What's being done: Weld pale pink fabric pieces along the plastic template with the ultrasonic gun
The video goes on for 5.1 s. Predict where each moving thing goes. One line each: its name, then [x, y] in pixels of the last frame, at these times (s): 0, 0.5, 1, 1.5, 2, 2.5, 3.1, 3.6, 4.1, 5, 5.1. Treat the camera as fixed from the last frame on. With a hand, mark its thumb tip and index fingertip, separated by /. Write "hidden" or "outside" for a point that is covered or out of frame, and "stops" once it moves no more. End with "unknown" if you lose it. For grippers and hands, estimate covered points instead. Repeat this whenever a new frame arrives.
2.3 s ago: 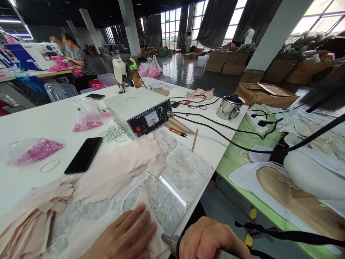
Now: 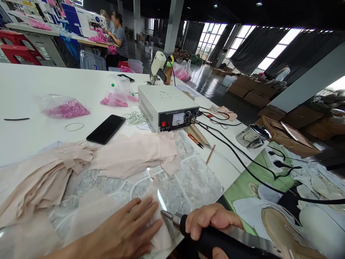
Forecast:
black ultrasonic welding gun: [230, 243] [230, 237] [226, 231] [243, 255] [249, 258] [252, 241] [211, 190] [213, 185] [208, 185] [232, 196] [238, 210]
left hand: [155, 246]/[162, 223] [155, 246]/[163, 223] [153, 240]/[163, 221] [154, 247]/[162, 226] [147, 216]/[156, 211] [143, 215]/[156, 209] [143, 216]/[155, 210] [142, 208]/[156, 210] [138, 206]/[153, 208] [140, 211]/[155, 212] [140, 211]/[155, 212]

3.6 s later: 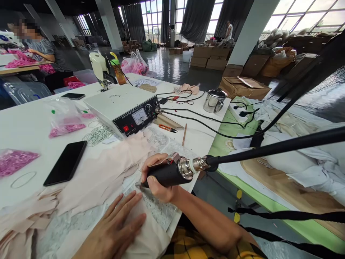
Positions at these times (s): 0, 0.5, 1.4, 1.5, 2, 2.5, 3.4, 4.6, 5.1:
black ultrasonic welding gun: [169, 173] [167, 175] [179, 179] [183, 189] [178, 199] [174, 200] [162, 196] [206, 179] [208, 173]
pale pink fabric piece: [147, 232] [147, 232] [147, 232] [147, 232] [147, 232] [147, 232] [147, 232] [133, 237] [129, 257]
left hand: [130, 225]/[146, 217] [128, 224]/[144, 217] [132, 226]/[146, 219] [132, 227]/[146, 219] [134, 228]/[147, 219] [133, 229]/[145, 221] [136, 235]/[147, 223] [118, 245]/[123, 224] [117, 241]/[120, 244]
right hand: [147, 180]/[149, 169] [147, 179]/[150, 168] [161, 181]/[161, 171] [169, 192]/[167, 181] [167, 198]/[164, 189] [161, 196]/[161, 192] [155, 188]/[157, 183] [196, 169]/[193, 166] [203, 166]/[198, 157]

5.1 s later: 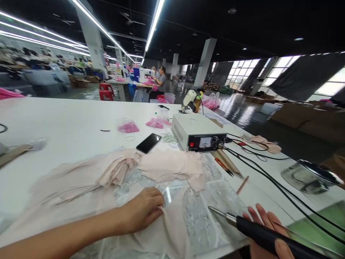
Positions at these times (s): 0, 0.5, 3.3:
black ultrasonic welding gun: [278, 242] [249, 228] [249, 228]
pale pink fabric piece: [164, 230] [159, 257] hidden
left hand: [158, 212]/[160, 215] outside [106, 160]/[110, 162]
right hand: [269, 230]/[263, 216] outside/[152, 222] [146, 143]/[149, 139]

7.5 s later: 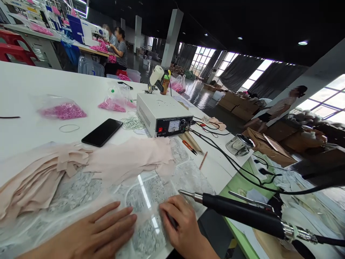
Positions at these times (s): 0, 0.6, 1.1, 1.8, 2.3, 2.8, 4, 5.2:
black ultrasonic welding gun: [243, 214] [243, 214] [243, 214] [243, 214] [243, 214] [243, 214] [243, 214] [233, 210]
pale pink fabric piece: [111, 227] [117, 230] [117, 233] [116, 235] [113, 235] [109, 226] [111, 225] [114, 240]
left hand: [113, 243]/[137, 236] [117, 244]/[138, 236] [117, 245]/[139, 237] [119, 245]/[141, 229] [120, 249]/[140, 228] unknown
right hand: [167, 209]/[160, 209] [168, 211]/[159, 205] [169, 213]/[158, 205] [171, 214]/[157, 205] [171, 215]/[157, 205] [170, 213]/[158, 207] [170, 212]/[158, 207] [237, 208]/[222, 194]

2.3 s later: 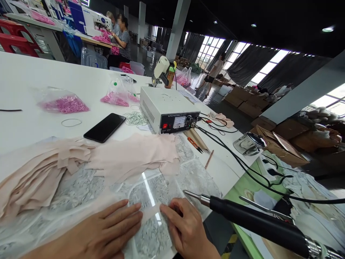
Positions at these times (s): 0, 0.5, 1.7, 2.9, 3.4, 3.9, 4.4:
black ultrasonic welding gun: [254, 223] [254, 223] [254, 223] [250, 223] [236, 214] [232, 216] [230, 213]
pale pink fabric piece: [116, 230] [121, 221] [120, 222] [106, 236] stops
right hand: [175, 216]/[161, 206] [174, 214]/[162, 208] [174, 213]/[161, 207] [254, 220]/[236, 201] [231, 213]/[217, 198] [225, 214]/[213, 202] [220, 209]/[210, 199]

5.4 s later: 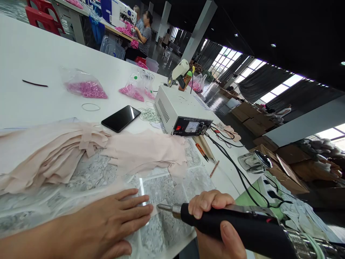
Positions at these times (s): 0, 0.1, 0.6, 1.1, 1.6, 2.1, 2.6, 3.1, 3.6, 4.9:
black ultrasonic welding gun: [238, 227] [237, 226] [242, 230] [239, 236] [245, 239] [257, 246] [253, 238] [253, 232] [252, 229] [252, 219]
left hand: [131, 245]/[157, 219] [130, 246]/[158, 219] [131, 245]/[157, 219] [132, 247]/[156, 219] [131, 244]/[158, 221] [126, 218]/[148, 211] [130, 221]/[144, 212] [130, 219]/[150, 222] [132, 221]/[153, 216] [127, 223]/[147, 213]
right hand: [229, 223]/[216, 209] [228, 222]/[214, 209] [231, 226]/[218, 212] [228, 233]/[215, 220] [234, 229]/[224, 214] [232, 227]/[227, 214] [230, 220]/[225, 209] [232, 216]/[225, 204] [233, 213]/[225, 202] [232, 206]/[224, 196]

